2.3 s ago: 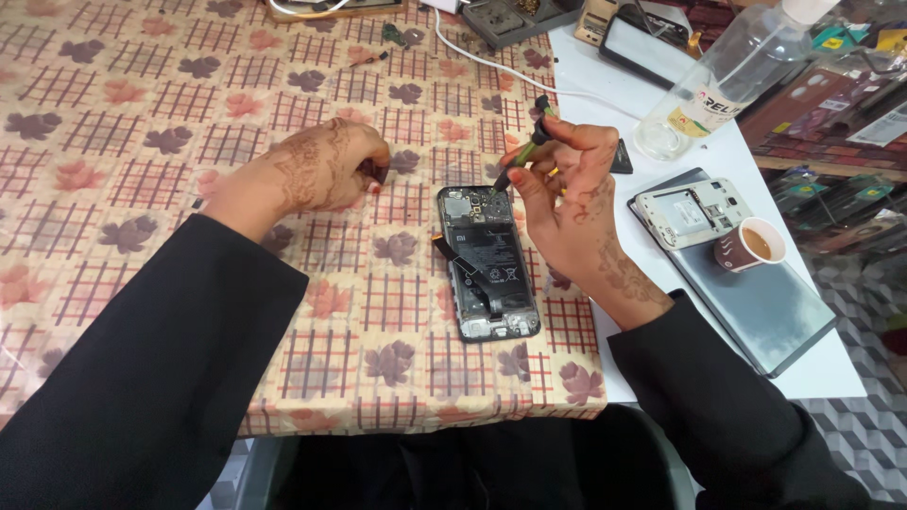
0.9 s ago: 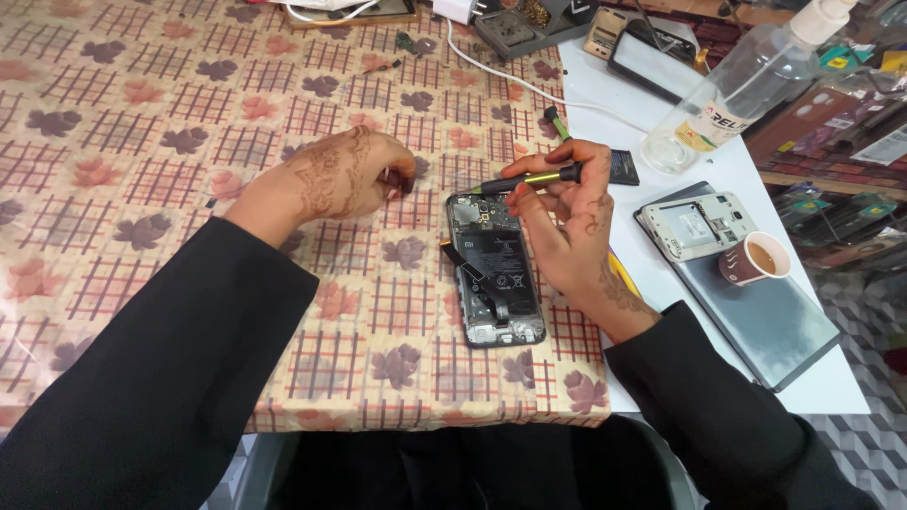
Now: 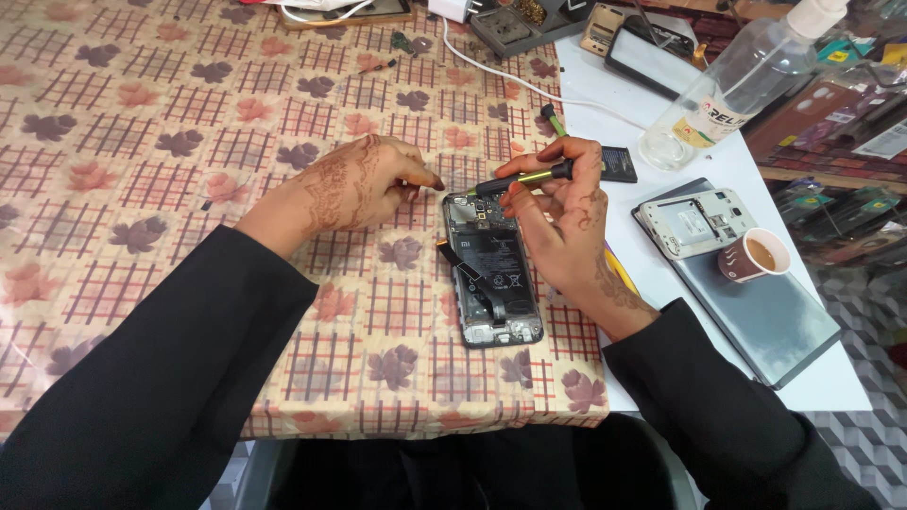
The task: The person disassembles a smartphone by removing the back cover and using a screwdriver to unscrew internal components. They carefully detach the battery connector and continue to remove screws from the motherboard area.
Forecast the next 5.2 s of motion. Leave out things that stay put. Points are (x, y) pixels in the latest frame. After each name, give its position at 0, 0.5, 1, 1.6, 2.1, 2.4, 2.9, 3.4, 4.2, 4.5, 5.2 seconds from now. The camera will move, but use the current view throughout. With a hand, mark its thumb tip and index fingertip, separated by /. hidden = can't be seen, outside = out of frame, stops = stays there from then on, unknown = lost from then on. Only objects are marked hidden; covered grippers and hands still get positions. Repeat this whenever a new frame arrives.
green and black precision screwdriver: (513, 181) (515, 181) (515, 181) (515, 180) (507, 178) (470, 155) (471, 156) (468, 152) (471, 153) stops
left hand: (405, 196)/(435, 187) (400, 202)/(439, 193) (410, 205)/(441, 197) (409, 204)/(440, 196) (405, 201)/(439, 197) (394, 205)/(437, 201) (401, 209)/(438, 204) (402, 209)/(439, 206) (404, 212)/(439, 206) (402, 214)/(436, 205) (391, 200)/(400, 185)
right hand: (520, 186)/(545, 158) (520, 185)/(546, 159) (522, 184)/(549, 158) (523, 183)/(550, 157) (519, 179)/(537, 146) (464, 170)/(484, 112) (463, 173)/(502, 128) (455, 167)/(490, 123) (460, 149)/(500, 120) (462, 163)/(506, 128) (461, 169)/(509, 126)

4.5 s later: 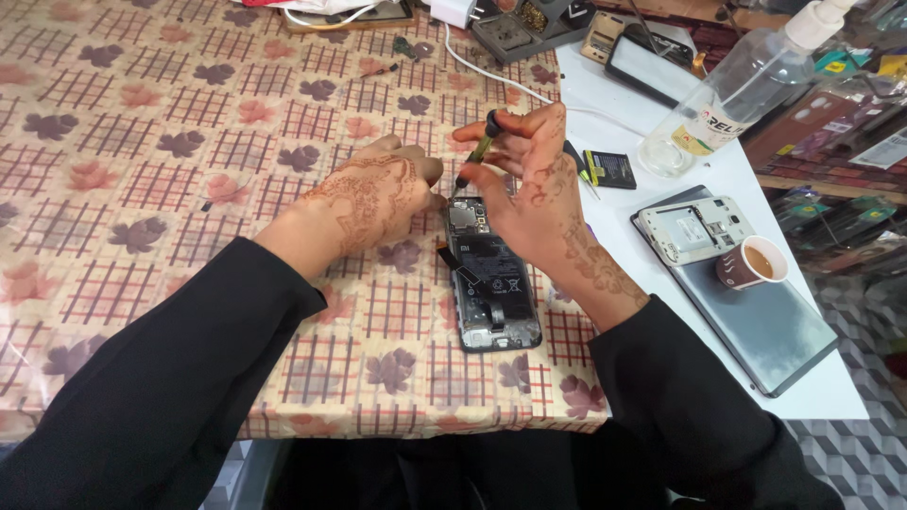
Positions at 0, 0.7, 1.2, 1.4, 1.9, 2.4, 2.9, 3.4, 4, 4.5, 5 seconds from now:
green and black precision screwdriver: (473, 159) (478, 162) (477, 156) (468, 160) (477, 161) (477, 166) (475, 166) (460, 182) (484, 172) (536, 179) (551, 179)
left hand: (405, 218)/(438, 210) (394, 204)/(403, 189) (392, 215)/(407, 206) (395, 211)/(412, 201) (413, 203)/(419, 191) (397, 213)/(404, 197) (407, 213)/(420, 204) (398, 203)/(415, 192) (399, 203)/(412, 195) (415, 206)/(449, 198) (459, 286)/(452, 178)
right hand: (466, 169)/(510, 135) (465, 174)/(512, 134) (468, 171)/(511, 132) (465, 163)/(502, 132) (467, 169)/(511, 136) (473, 172)/(506, 141) (474, 174)/(506, 138) (457, 196)/(509, 160) (481, 181)/(540, 136) (538, 180)/(597, 138) (557, 182)/(618, 146)

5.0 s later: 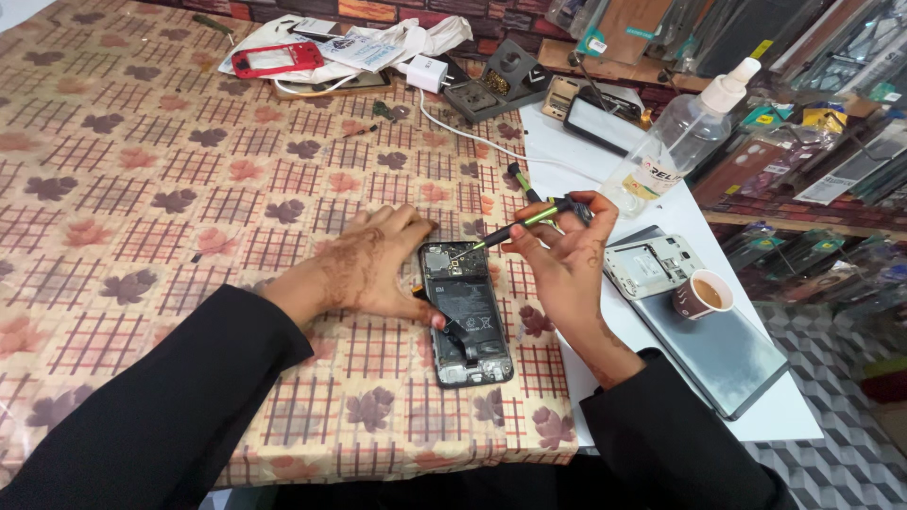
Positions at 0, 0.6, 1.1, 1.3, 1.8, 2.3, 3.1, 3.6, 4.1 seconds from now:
opened black smartphone: (466, 313) (468, 316) (469, 313) (472, 300) (481, 292) stops
green and black precision screwdriver: (513, 229) (510, 241) (513, 237) (526, 227) (591, 219) (596, 218) (597, 217) (595, 213) (588, 212)
left hand: (435, 331)/(426, 232) (422, 349)/(436, 242) (428, 338)/(441, 236) (438, 320)/(454, 217) (444, 310)/(470, 201) (447, 313)/(474, 208) stops
right hand: (519, 232)/(569, 199) (518, 244)/(552, 216) (528, 235)/(552, 207) (544, 223)/(567, 197) (598, 222)/(667, 181) (601, 220)/(673, 178) (599, 217)/(670, 173) (599, 216)/(669, 172) (597, 229)/(660, 163)

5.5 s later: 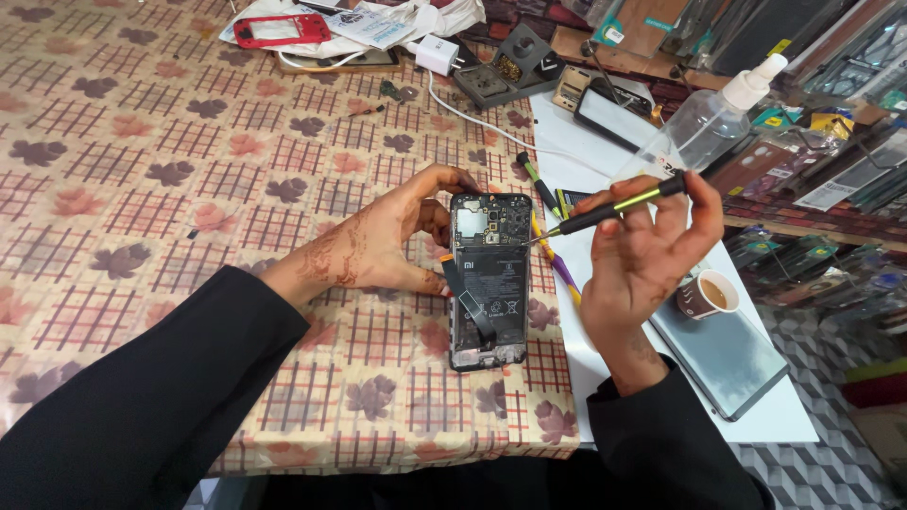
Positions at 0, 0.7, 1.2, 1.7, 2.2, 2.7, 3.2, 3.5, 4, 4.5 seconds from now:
green and black precision screwdriver: (607, 213) (602, 229) (578, 223) (583, 207) (565, 212) (563, 219) (561, 222) (564, 221) (556, 219) (554, 234)
left hand: (451, 296)/(480, 191) (450, 297)/(483, 188) (444, 292)/(470, 192) (448, 289)/(475, 190) (449, 284)/(474, 195) (447, 278)/(469, 252) (463, 290)/(457, 255) stops
right hand: (605, 215)/(687, 186) (599, 233)/(670, 221) (561, 235)/(618, 205) (559, 226)/(626, 188) (564, 222)/(611, 194) (572, 218)/(620, 202) (569, 221)/(617, 209) (560, 237)/(606, 222) (550, 246)/(607, 209) (534, 250)/(604, 213)

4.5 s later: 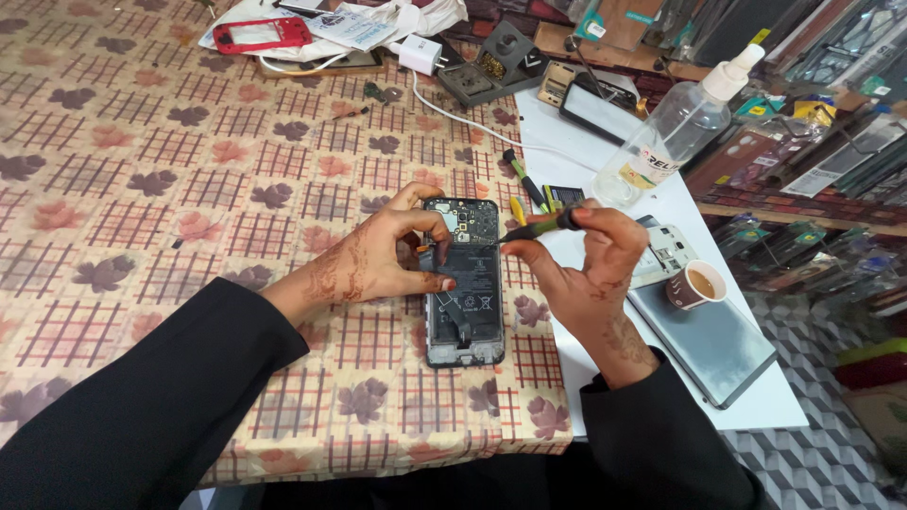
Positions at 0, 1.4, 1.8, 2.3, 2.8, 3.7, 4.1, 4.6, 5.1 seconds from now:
opened black smartphone: (463, 283) (457, 294) (454, 299) (446, 299) stops
green and black precision screwdriver: (536, 229) (511, 220) (502, 221) (497, 222) (493, 224) (493, 228) (451, 257) (444, 263) (443, 265)
left hand: (447, 291)/(438, 258) (436, 293)/(431, 207) (433, 295)/(437, 213) (432, 279)/(430, 201) (343, 220)/(354, 212) (383, 264)/(387, 251) (385, 269)/(387, 256) (386, 268)/(382, 248) (378, 262)/(380, 248)
right hand: (517, 246)/(583, 207) (510, 224)/(551, 188) (502, 229)/(535, 191) (487, 232)/(524, 194) (493, 227)/(529, 199) (478, 240)/(529, 201) (454, 270)/(487, 240) (449, 275)/(478, 245) (446, 276)/(474, 247)

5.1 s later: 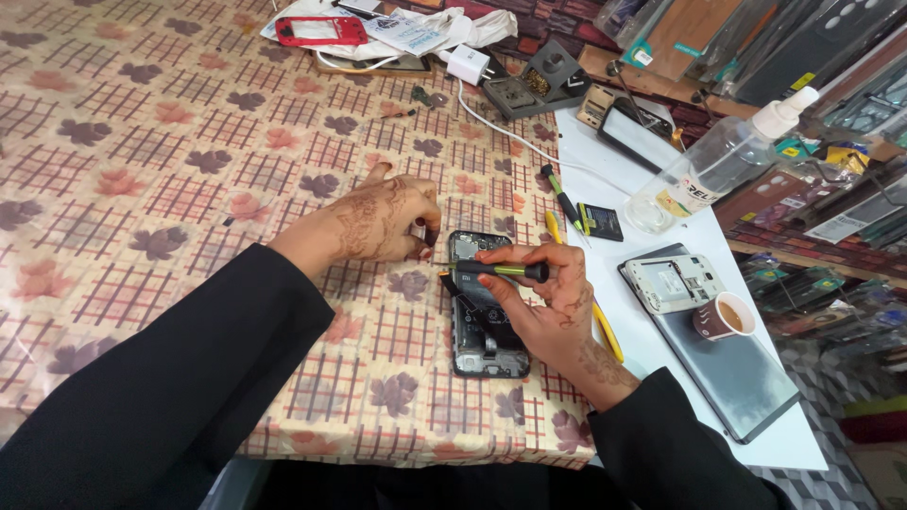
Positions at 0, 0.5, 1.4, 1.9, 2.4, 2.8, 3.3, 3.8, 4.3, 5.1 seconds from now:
opened black smartphone: (489, 305) (489, 305) (488, 304) (500, 319) (500, 322) (504, 309) (512, 295) (503, 299) (500, 274) (504, 273)
green and black precision screwdriver: (492, 269) (489, 269) (544, 232) (538, 240) (532, 241) (547, 230) (548, 229) (553, 225) (580, 216) (572, 222)
left hand: (420, 259)/(423, 245) (417, 255)/(426, 241) (441, 325)/(455, 227) (460, 313)/(471, 245) (451, 320)/(463, 245) (457, 300)/(479, 231) (484, 267)/(502, 226) (494, 287)/(510, 242) (471, 265)/(499, 186) (475, 265)/(497, 184)
right hand: (492, 281)/(526, 255) (488, 281)/(522, 256) (559, 233)/(575, 219) (551, 244)/(553, 230) (545, 250)/(557, 231) (570, 228)/(575, 217) (562, 233)/(571, 216) (567, 235)/(572, 221) (591, 219)/(620, 198) (564, 226)/(617, 195)

